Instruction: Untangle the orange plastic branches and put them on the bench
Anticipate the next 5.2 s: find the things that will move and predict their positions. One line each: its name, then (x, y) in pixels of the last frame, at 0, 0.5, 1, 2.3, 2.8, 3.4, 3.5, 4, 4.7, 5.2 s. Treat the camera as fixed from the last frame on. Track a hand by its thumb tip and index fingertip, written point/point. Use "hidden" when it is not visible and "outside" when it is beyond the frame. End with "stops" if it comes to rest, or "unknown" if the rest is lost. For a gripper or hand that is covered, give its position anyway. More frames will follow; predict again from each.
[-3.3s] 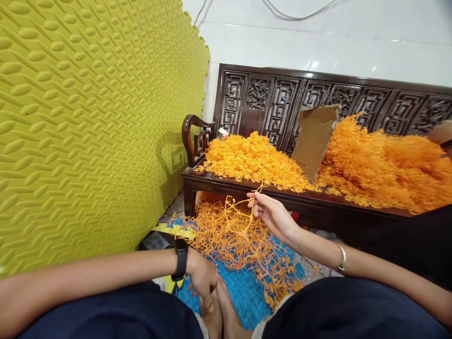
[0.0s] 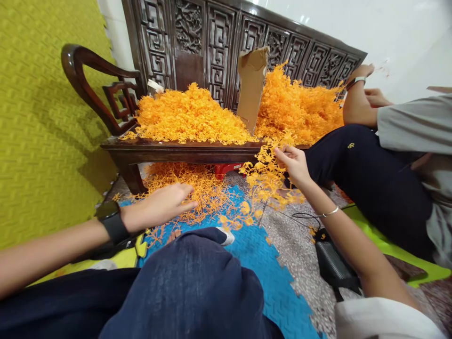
leafy orange plastic branch: (267, 177) (256, 175) (251, 172) (238, 153) (248, 165) (244, 153) (222, 148) (171, 162) (171, 149) (177, 146)
left hand: (200, 204)/(194, 199) (252, 173)/(250, 171) (227, 160)/(227, 161) (226, 150)/(226, 148) (220, 155)/(220, 151) (217, 158)/(211, 143) (217, 157)/(210, 141) (170, 135)/(174, 146) (178, 135)/(183, 151) (185, 121)/(183, 141)
right hand: (275, 149)/(282, 158) (272, 152)/(265, 150) (264, 188)/(262, 168) (240, 166)/(240, 148) (273, 137)/(275, 143) (243, 139)/(242, 139) (225, 143)/(226, 142) (183, 155)/(179, 149) (170, 133)/(168, 131) (179, 123)/(169, 116)

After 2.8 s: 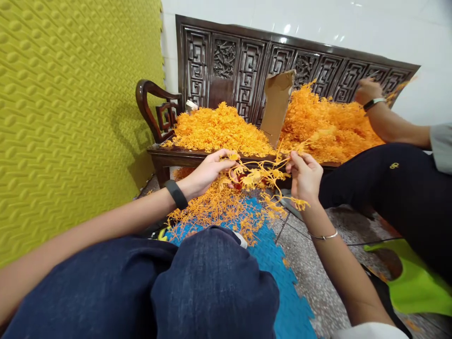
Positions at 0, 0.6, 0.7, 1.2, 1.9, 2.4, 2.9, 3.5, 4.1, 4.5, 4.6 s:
leafy orange plastic branch: (265, 175) (262, 164) (242, 158) (198, 166) (200, 156) (204, 153) (152, 228) (167, 240) (174, 197) (181, 168) (181, 168)
small orange plastic sprig: hidden hidden hidden hidden hidden hidden hidden hidden (219, 159) (229, 113) (229, 113)
left hand: (239, 163)/(239, 160) (236, 166)/(232, 153) (236, 165)/(232, 151) (201, 144)/(202, 153) (206, 145)/(208, 158) (213, 134)/(210, 150) (194, 193)/(186, 206) (203, 206)/(199, 225) (195, 176)/(194, 189) (181, 144)/(184, 145) (182, 144)/(184, 147)
right hand: (291, 152)/(294, 157) (261, 151)/(261, 151) (245, 154)/(246, 153) (208, 161)/(205, 156) (200, 143)/(199, 141) (209, 135)/(202, 130) (192, 196)/(189, 188) (200, 202)/(205, 200) (223, 160)/(219, 156) (224, 114)/(226, 113) (225, 113)/(228, 111)

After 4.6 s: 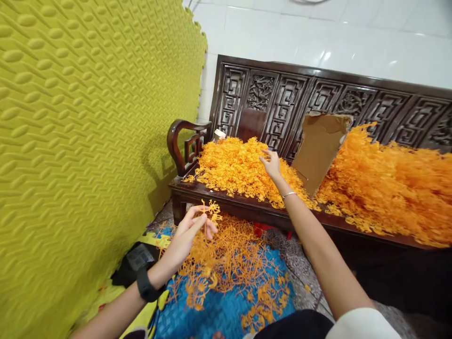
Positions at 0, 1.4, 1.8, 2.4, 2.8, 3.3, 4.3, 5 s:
leafy orange plastic branch: (203, 250) (236, 264) (161, 276) (217, 267) (202, 293) (186, 295) (200, 250) (201, 279)
left hand: (208, 213)/(210, 211) (244, 243)/(241, 267) (216, 250)/(211, 271) (219, 226)/(222, 232) (226, 240)/(220, 265) (224, 249)/(223, 267) (212, 222)/(215, 224) (229, 237)/(231, 243)
right hand: (258, 156)/(261, 152) (260, 221)/(257, 225) (359, 162)/(356, 136) (241, 231)/(228, 218) (228, 240)/(226, 240) unknown

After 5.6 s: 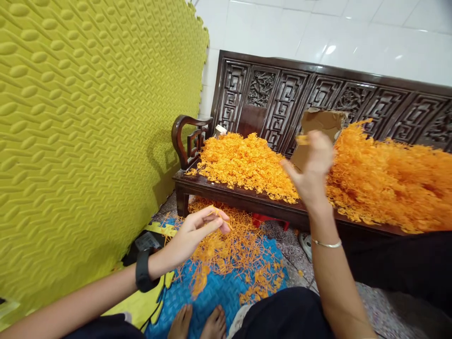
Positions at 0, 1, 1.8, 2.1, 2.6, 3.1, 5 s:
leafy orange plastic branch: (208, 250) (214, 238) (217, 246) (219, 238) (215, 253) (212, 231) (204, 235)
left hand: (224, 220)/(229, 221) (218, 212)/(219, 198) (227, 205)/(223, 214) (225, 205)/(218, 215) (223, 205)/(229, 203) (214, 199)/(220, 194) (199, 197)/(196, 207)
right hand: (274, 168)/(279, 150) (231, 213)/(231, 213) (233, 207)/(237, 212) unknown

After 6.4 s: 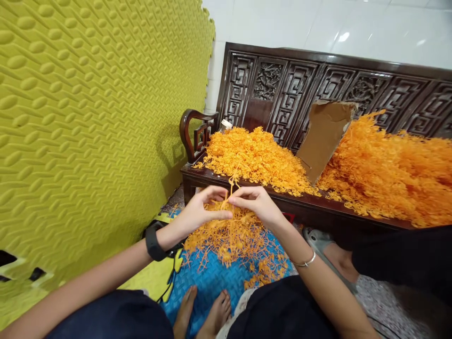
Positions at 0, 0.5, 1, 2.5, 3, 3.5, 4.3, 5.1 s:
leafy orange plastic branch: (230, 221) (224, 219) (215, 204) (176, 213) (208, 187) (208, 207) (218, 214) (210, 219)
left hand: (232, 211)/(227, 195) (224, 195)/(226, 192) (205, 184)/(216, 183) (199, 180)/(192, 203) (203, 175)/(207, 182) (219, 190)/(223, 197) (220, 190)/(223, 204) (208, 186)/(213, 201)
right hand: (229, 200)/(229, 203) (232, 215)/(227, 203) (232, 212)/(232, 208) unknown

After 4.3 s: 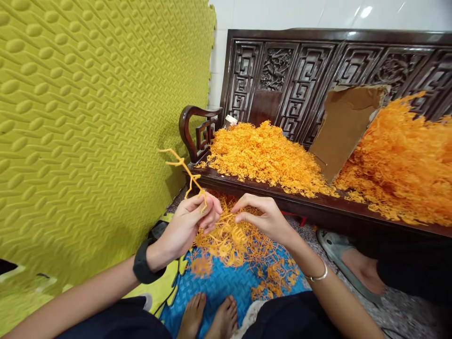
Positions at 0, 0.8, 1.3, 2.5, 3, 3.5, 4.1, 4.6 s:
leafy orange plastic branch: (215, 226) (203, 236) (216, 226) (221, 211) (224, 204) (240, 196) stops
left hand: (216, 200)/(221, 215) (201, 196)/(208, 213) (216, 194)/(223, 207) (210, 193)/(218, 203) (212, 200)/(220, 212) (231, 198)/(235, 211) (227, 198)/(235, 213) (228, 196)/(237, 210)

